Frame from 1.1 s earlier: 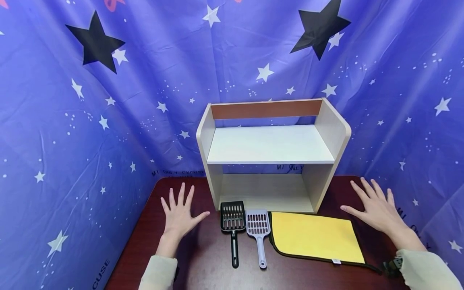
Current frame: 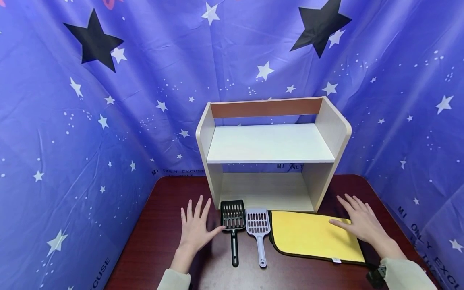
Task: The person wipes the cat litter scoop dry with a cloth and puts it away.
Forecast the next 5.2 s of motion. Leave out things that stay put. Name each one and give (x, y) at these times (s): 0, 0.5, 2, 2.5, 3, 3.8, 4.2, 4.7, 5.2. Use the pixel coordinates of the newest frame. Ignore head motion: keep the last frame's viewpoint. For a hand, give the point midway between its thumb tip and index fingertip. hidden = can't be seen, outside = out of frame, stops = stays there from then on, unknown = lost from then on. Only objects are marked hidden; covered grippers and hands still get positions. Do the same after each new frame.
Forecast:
yellow cloth with dark trim: (315, 236) (315, 236) (315, 236) (315, 236) (315, 236) (314, 236) (314, 235) (312, 234) (308, 229)
left hand: (220, 214) (230, 224) (260, 244) (263, 245) stops
right hand: (340, 210) (334, 216) (314, 222) (315, 222) (317, 219) (316, 220) (316, 221) (319, 218) (318, 213)

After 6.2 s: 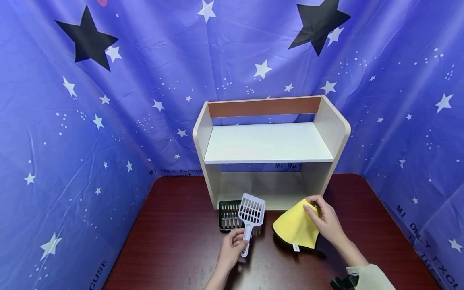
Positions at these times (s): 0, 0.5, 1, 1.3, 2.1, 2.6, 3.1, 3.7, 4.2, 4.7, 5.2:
light purple litter scoop: (250, 217) (249, 213) (249, 209) (249, 208) (256, 210) (260, 212) (261, 214) stops
yellow cloth with dark trim: (299, 226) (296, 233) (286, 224) (289, 223) (283, 219) (282, 221) (281, 225) (279, 225) (278, 224) (279, 223) (283, 221)
left hand: (251, 238) (248, 233) (246, 230) (245, 228) (249, 229) (254, 230) (257, 232) (260, 234) stops
right hand: (310, 206) (300, 208) (295, 207) (294, 207) (284, 203) (280, 205) (277, 207) (277, 207) (277, 204) (279, 203) (284, 200)

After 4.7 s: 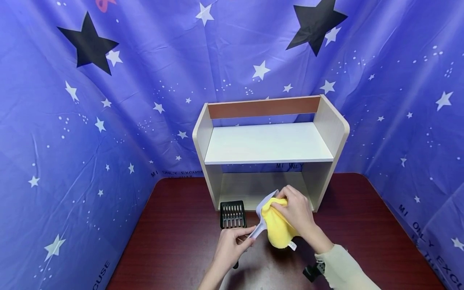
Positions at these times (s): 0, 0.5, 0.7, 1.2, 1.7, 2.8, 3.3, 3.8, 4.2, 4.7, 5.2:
light purple litter scoop: (262, 216) (263, 217) (263, 217) (262, 217) (259, 210) (261, 213) (261, 213) (259, 215) (257, 214) (249, 210) (250, 215)
yellow cloth with dark trim: (279, 223) (283, 222) (284, 220) (289, 213) (279, 216) (277, 220) (279, 220) (281, 220) (283, 216) (291, 211) (299, 209)
left hand: (259, 235) (258, 237) (257, 237) (253, 235) (250, 229) (255, 230) (252, 231) (247, 232) (243, 231) (232, 225) (229, 223)
right hand: (279, 203) (285, 200) (287, 199) (294, 195) (284, 202) (280, 201) (283, 199) (285, 200) (290, 199) (302, 194) (304, 190)

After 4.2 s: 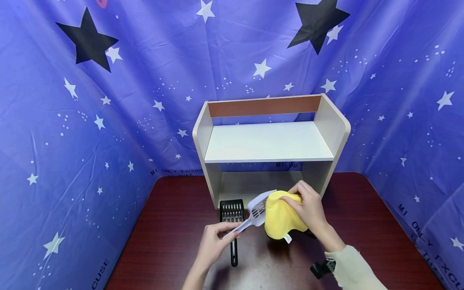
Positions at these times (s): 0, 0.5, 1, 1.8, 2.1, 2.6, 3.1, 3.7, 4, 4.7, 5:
light purple litter scoop: (257, 213) (249, 209) (250, 214) (262, 222) (261, 224) (260, 223) (255, 222) (251, 219) (248, 217) (256, 222) (259, 223)
yellow cloth with dark trim: (283, 215) (291, 210) (300, 208) (281, 208) (277, 208) (274, 209) (278, 214) (285, 218) (287, 219) (282, 212) (278, 212)
left hand: (243, 230) (232, 224) (229, 222) (240, 225) (239, 225) (238, 225) (234, 225) (228, 223) (226, 223) (233, 225) (236, 225)
right hand: (290, 198) (303, 193) (304, 189) (278, 196) (274, 206) (275, 206) (278, 208) (286, 206) (290, 205) (281, 201) (276, 207)

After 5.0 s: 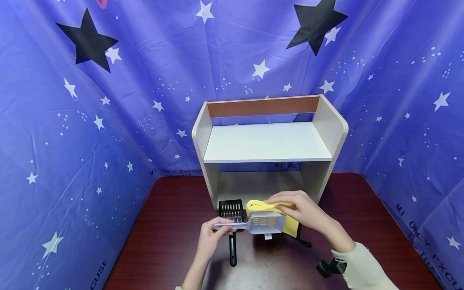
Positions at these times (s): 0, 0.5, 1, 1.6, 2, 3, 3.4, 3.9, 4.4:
light purple litter scoop: (257, 223) (256, 222) (250, 218) (258, 222) (263, 226) (262, 226) (257, 224) (251, 219) (248, 218)
yellow cloth with dark trim: (276, 212) (278, 216) (283, 219) (284, 213) (276, 213) (273, 221) (278, 223) (285, 224) (290, 227)
right hand: (275, 206) (277, 211) (285, 208) (286, 199) (277, 202) (271, 213) (277, 211) (284, 211) (291, 213)

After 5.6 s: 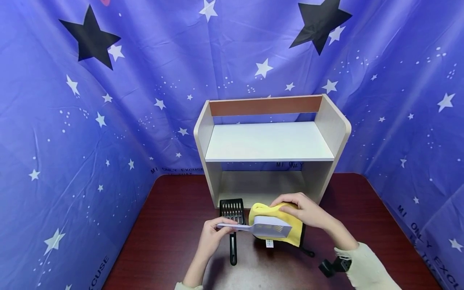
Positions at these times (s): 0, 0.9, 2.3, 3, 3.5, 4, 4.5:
light purple litter scoop: (262, 227) (261, 226) (254, 219) (250, 217) (247, 212) (247, 207) (254, 205)
yellow cloth with dark trim: (278, 220) (277, 222) (290, 227) (292, 229) (293, 230) (291, 231) (289, 223)
left hand: (238, 226) (237, 224) (231, 221) (228, 220) (225, 218) (226, 216) (236, 220)
right hand: (279, 209) (279, 212) (291, 213) (295, 216) (299, 215) (298, 215) (296, 211)

